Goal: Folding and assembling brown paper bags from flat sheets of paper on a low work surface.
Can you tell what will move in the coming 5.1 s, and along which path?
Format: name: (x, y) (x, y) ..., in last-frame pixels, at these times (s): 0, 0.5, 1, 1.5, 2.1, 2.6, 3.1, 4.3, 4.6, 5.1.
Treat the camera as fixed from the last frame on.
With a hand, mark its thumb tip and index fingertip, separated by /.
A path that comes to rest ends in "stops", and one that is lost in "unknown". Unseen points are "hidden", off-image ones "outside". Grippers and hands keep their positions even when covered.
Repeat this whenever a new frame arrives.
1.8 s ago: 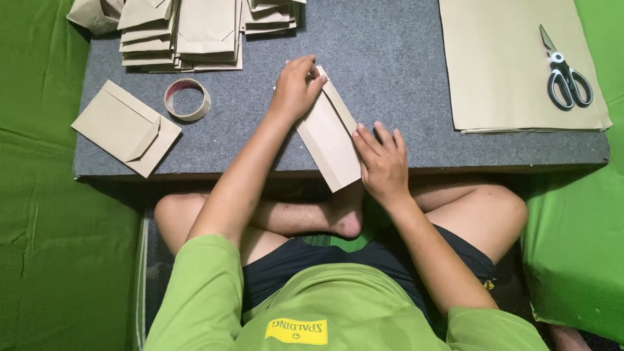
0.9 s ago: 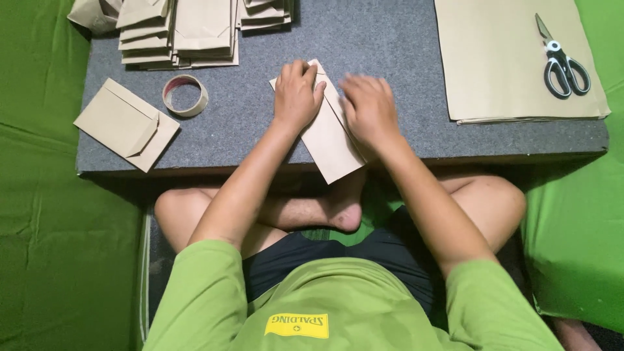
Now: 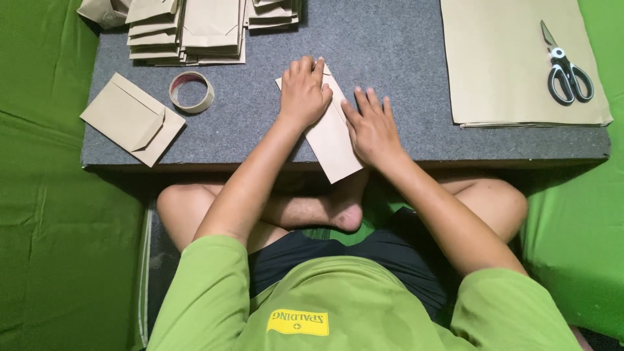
brown paper bag: (327, 126) (328, 124) (329, 117) (323, 122) (317, 104) (320, 100) (319, 100) (316, 118) stops
left hand: (326, 85)/(319, 58) (326, 84)/(318, 60) (325, 71)/(328, 48) (300, 187)/(305, 162) (298, 131)/(295, 138) (300, 133)/(296, 130) (298, 131)/(293, 135) (351, 142)/(342, 97) (354, 139)/(346, 99) (353, 141)/(352, 105)
right hand: (346, 120)/(345, 101) (374, 165)/(370, 145) (356, 176)/(361, 165) (354, 183)/(347, 163) (346, 141)/(346, 138) (346, 128)/(351, 125) (348, 130)/(349, 118) (362, 97)/(357, 89) (359, 122)/(358, 105) (360, 124)/(359, 105)

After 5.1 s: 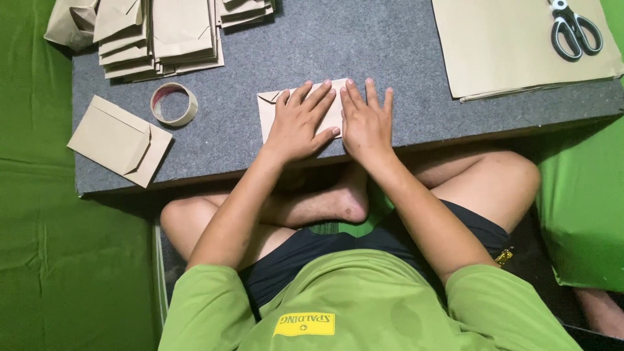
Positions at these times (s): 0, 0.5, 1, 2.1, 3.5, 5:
left hand: (340, 131)/(334, 93) (344, 123)/(332, 76) (346, 127)/(335, 81) (345, 128)/(334, 77) (346, 131)/(335, 78) (323, 181)/(317, 178)
right hand: (345, 112)/(343, 91) (349, 83)/(351, 69) (348, 90)/(344, 72) (358, 149)/(362, 127) (368, 116)/(367, 67) (333, 85)/(327, 59)

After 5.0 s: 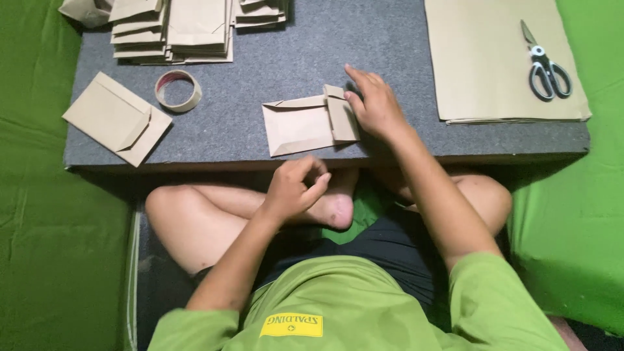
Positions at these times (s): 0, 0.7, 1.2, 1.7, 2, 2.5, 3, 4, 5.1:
brown paper bag: (310, 123) (328, 125) (384, 89) (445, 75) (379, 107) (353, 120) (335, 114) (330, 123) (320, 108)
brown paper bag: (118, 118) (122, 109) (98, 78) (310, 102) (308, 102) (305, 100) (305, 103) (307, 124) (311, 79)
left hand: (329, 181)/(324, 177) (140, 137)/(127, 151) (199, 150)/(188, 153) (301, 157)/(300, 133) (265, 130)/(259, 101) (299, 154)/(274, 119) (298, 157)/(271, 105) (305, 166)/(282, 107) (294, 89)/(280, 64)
right hand: (348, 95)/(347, 70) (362, 132)/(363, 113) (390, 124)/(395, 104) (422, 120)/(433, 107) (420, 111)/(410, 125) (384, 114)/(384, 129) (366, 111)/(365, 123) (347, 97)/(331, 95) (332, 75)/(334, 73)

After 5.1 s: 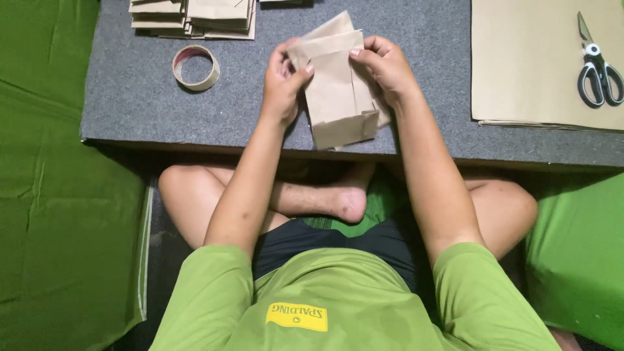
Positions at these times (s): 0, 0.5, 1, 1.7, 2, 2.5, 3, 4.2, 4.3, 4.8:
brown paper bag: (337, 91) (346, 94) (338, 96) (338, 102) (338, 105) (338, 103) (338, 105) (333, 116) stops
brown paper bag: (330, 59) (343, 70) (338, 68) (341, 72) (341, 75) (341, 71) (340, 72) (339, 61) stops
left hand: (311, 68)/(297, 39) (318, 71)/(318, 28) (318, 62)/(314, 28) (307, 53)/(313, 41) (311, 57)/(315, 40) (304, 58)/(314, 39) (309, 64)/(314, 39) (310, 81)/(309, 37) stops
right hand: (354, 54)/(356, 52) (368, 44)/(364, 51) (365, 52)/(362, 54) (367, 56)/(368, 54) (367, 60)/(368, 55) (368, 59)/(367, 54) (367, 58)/(366, 54) (369, 76)/(362, 50) (369, 74)/(363, 49) (381, 56)/(364, 48)

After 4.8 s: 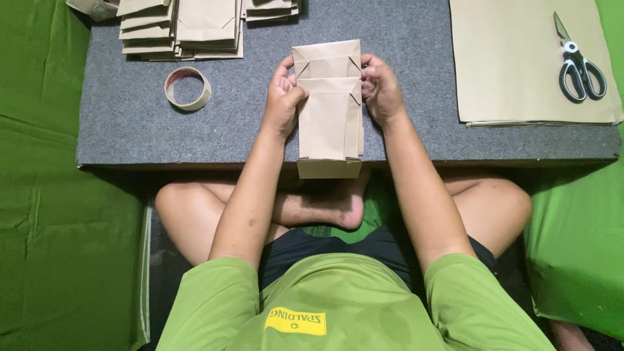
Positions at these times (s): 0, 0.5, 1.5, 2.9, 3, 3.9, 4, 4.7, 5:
brown paper bag: (329, 125) (327, 124) (316, 96) (317, 89) (316, 91) (114, 134) (114, 134) (103, 115) (103, 112)
brown paper bag: (328, 72) (327, 72) (299, 50) (306, 52) (305, 54) (118, 135) (118, 135) (111, 116) (108, 114)
left hand: (302, 95)/(297, 54) (302, 93)/(299, 55) (287, 72)/(284, 55) (300, 74)/(291, 59) (298, 78)/(292, 60) (25, 72)/(25, 66) (17, 98)/(11, 91) (140, 149)/(88, 127) (160, 108)/(130, 95)
right hand: (369, 69)/(352, 62) (354, 84)/(349, 65) (360, 142)/(368, 116) (351, 119)/(362, 123) (350, 118)/(363, 122) (364, 123)/(366, 110) (364, 124)/(367, 112) (361, 122)/(365, 111) (359, 121)/(364, 109)

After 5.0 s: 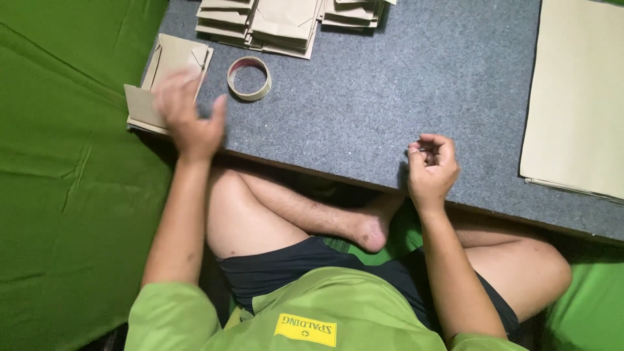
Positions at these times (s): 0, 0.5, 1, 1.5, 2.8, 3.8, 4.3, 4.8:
brown paper bag: (285, 18) (300, 2) (304, 18) (422, 129) (404, 116) stops
left hand: (229, 92)/(206, 74) (284, 39)/(296, 18) (280, 52)/(277, 35) (367, 147)/(342, 100) (419, 139)/(436, 113) (417, 165)/(425, 98) (426, 167)/(419, 109) (424, 168)/(423, 105)
right hand: (416, 148)/(424, 138) (418, 148)/(422, 138) (420, 149)/(424, 138) (414, 161)/(430, 141) (427, 147)/(439, 127) (432, 142)/(433, 121) (429, 62)/(432, 46) (429, 192)/(436, 159)

